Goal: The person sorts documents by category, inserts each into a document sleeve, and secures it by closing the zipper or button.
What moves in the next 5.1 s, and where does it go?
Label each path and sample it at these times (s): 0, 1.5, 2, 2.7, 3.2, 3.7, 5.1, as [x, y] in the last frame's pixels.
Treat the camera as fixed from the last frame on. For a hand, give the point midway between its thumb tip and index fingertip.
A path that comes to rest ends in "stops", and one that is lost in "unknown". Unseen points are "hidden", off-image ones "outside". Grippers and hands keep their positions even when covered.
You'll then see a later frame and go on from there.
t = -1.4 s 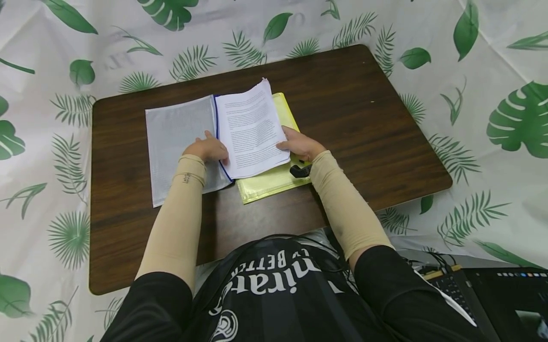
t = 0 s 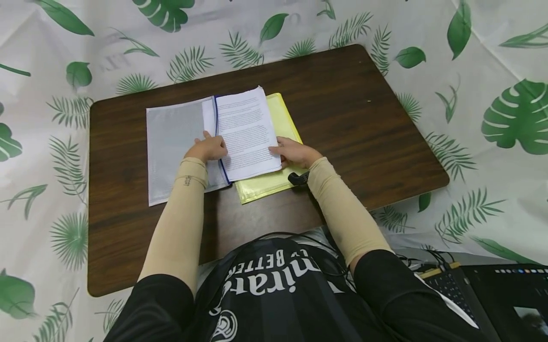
stack of printed white papers: [241, 135] [237, 132] [236, 130] [228, 131] [229, 134] stops
left hand: [224, 151] [217, 140] [218, 134] [218, 131] unknown
right hand: [270, 145] [268, 132] [267, 132] [259, 130] stops

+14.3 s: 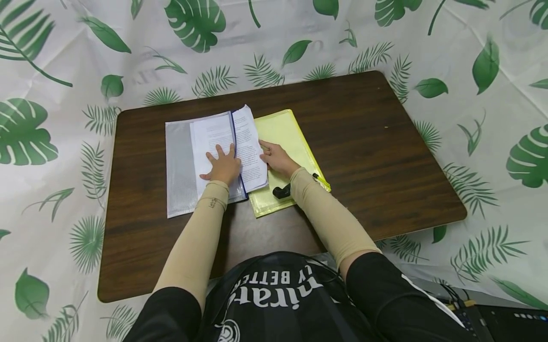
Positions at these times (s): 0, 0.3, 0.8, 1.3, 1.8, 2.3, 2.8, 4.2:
stack of printed white papers: [228, 152] [226, 153] [223, 155] [223, 156] [223, 155] [222, 155] [215, 158] [210, 160]
right hand: [262, 147] [259, 147] [257, 147] [258, 148] [257, 147] [255, 147] [249, 148] [244, 149]

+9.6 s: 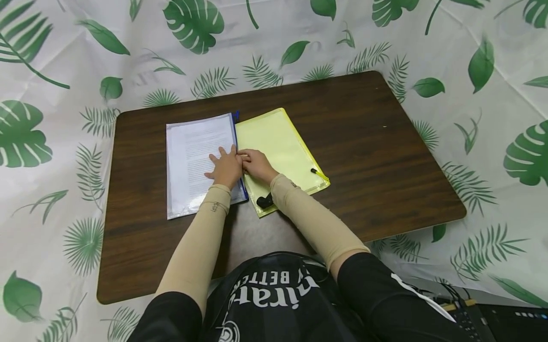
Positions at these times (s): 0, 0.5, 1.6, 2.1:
yellow document sleeve: [277, 161] [280, 161] [294, 156] [293, 155]
right hand: [241, 157] [248, 155] [268, 147] [264, 145]

